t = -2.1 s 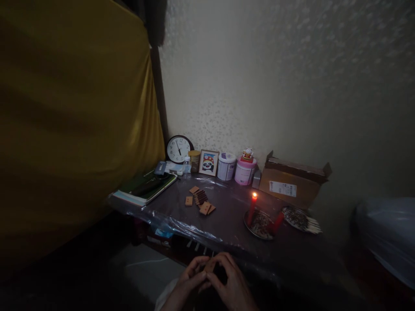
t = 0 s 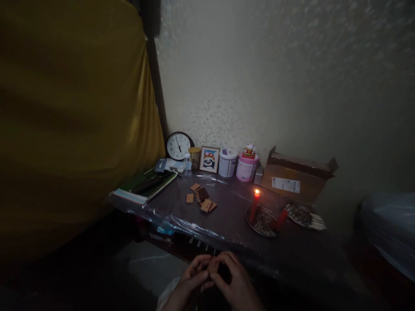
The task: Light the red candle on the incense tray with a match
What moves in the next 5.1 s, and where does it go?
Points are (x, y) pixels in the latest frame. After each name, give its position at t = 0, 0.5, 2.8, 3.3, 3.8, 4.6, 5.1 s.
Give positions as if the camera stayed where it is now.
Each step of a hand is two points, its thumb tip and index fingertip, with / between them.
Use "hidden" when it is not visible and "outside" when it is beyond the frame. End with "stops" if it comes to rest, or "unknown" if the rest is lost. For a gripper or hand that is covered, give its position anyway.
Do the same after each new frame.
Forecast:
small brown matchbox: (213, 267) (220, 257) hidden (225, 247) (223, 245) (228, 262) (227, 262)
left hand: (207, 273)/(210, 259) (215, 253)/(223, 252) unknown
right hand: (215, 270)/(213, 268) (223, 266)/(223, 253) unknown

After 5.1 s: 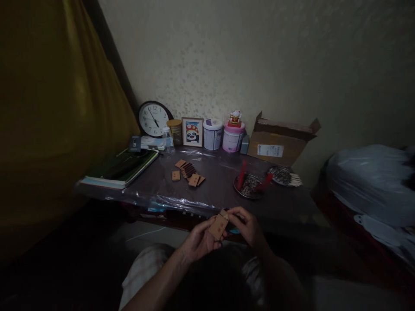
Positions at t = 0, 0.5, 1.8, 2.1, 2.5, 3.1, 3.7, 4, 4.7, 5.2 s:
small brown matchbox: (219, 226) (218, 229) (216, 223) (216, 221) (213, 218) (213, 217) (221, 214) (221, 215) (215, 211) (217, 213)
left hand: (214, 219)/(225, 221) (215, 221)/(223, 223) (212, 218)/(218, 206) (211, 216)/(217, 206) (209, 212)/(214, 206) (208, 212)/(214, 208) (212, 215)/(215, 205) (217, 222)/(217, 207) (211, 214)/(213, 207) (213, 216)/(215, 208)
right hand: (229, 215)/(227, 216) (227, 220)/(226, 225) (233, 213)/(230, 211) (239, 210)/(236, 208) (231, 215)/(229, 210) (219, 225)/(218, 209) (225, 220)/(227, 207) (224, 220)/(226, 207) (235, 211)/(231, 209) (231, 212)/(227, 211)

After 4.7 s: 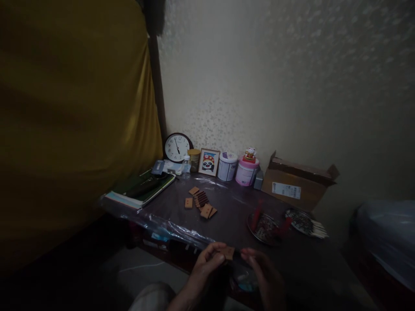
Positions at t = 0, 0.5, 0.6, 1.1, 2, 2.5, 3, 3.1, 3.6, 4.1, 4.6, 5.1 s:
small brown matchbox: (227, 253) (229, 255) (230, 256) (230, 255) (230, 252) (224, 262) (225, 258) (227, 260) (230, 264) (229, 264) (228, 263) (229, 260)
left hand: (223, 256)/(224, 247) (225, 259)/(227, 250) (225, 259)/(227, 250) (224, 257)/(226, 248) (225, 255)/(226, 248) (218, 268)/(220, 260) (220, 269)/(221, 255) (221, 270)/(222, 256) (224, 272)/(225, 260) (223, 270)/(225, 260) (224, 271)/(225, 260) (224, 265)/(224, 256)
right hand: (249, 258)/(244, 253) (245, 258)/(239, 255) (244, 258)/(239, 255) (246, 257)/(242, 257) (243, 256)/(239, 253) (237, 267)/(232, 263) (243, 272)/(235, 266) (244, 272)/(237, 266) (247, 273)/(240, 266) (246, 273)/(240, 265) (246, 271)/(241, 266) (253, 269)/(247, 262)

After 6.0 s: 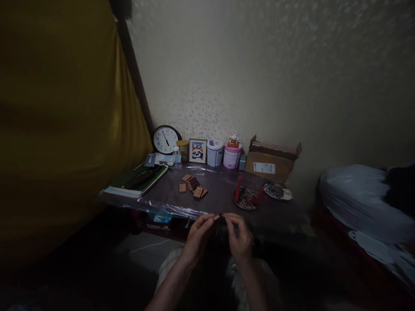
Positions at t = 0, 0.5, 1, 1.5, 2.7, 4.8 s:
small brown matchbox: (217, 217) (216, 216) (202, 224) (197, 230) stops
wooden match: (222, 216) (234, 209) (240, 203) (245, 197) (246, 195) (247, 177)
left hand: (213, 220)/(214, 216) (211, 220)/(213, 215) (196, 226)/(200, 222) (190, 232)/(195, 227) stops
right hand: (230, 220)/(226, 219) (237, 213)/(233, 211) unknown

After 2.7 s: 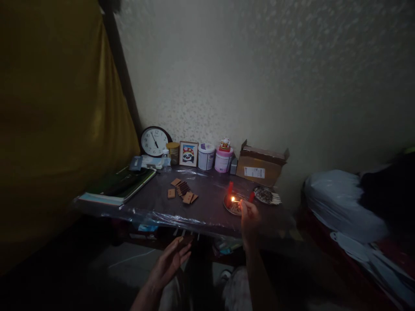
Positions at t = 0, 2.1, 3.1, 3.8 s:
wooden match: (237, 200) (238, 182) stops
right hand: (242, 202)/(240, 202) (243, 184)/(243, 186) stops

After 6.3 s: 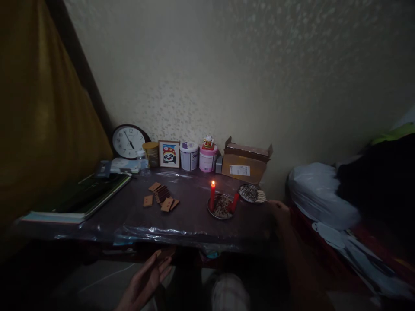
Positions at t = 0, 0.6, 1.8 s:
right hand: (270, 199)/(270, 202) (264, 198)/(265, 200) (185, 244)/(181, 254)

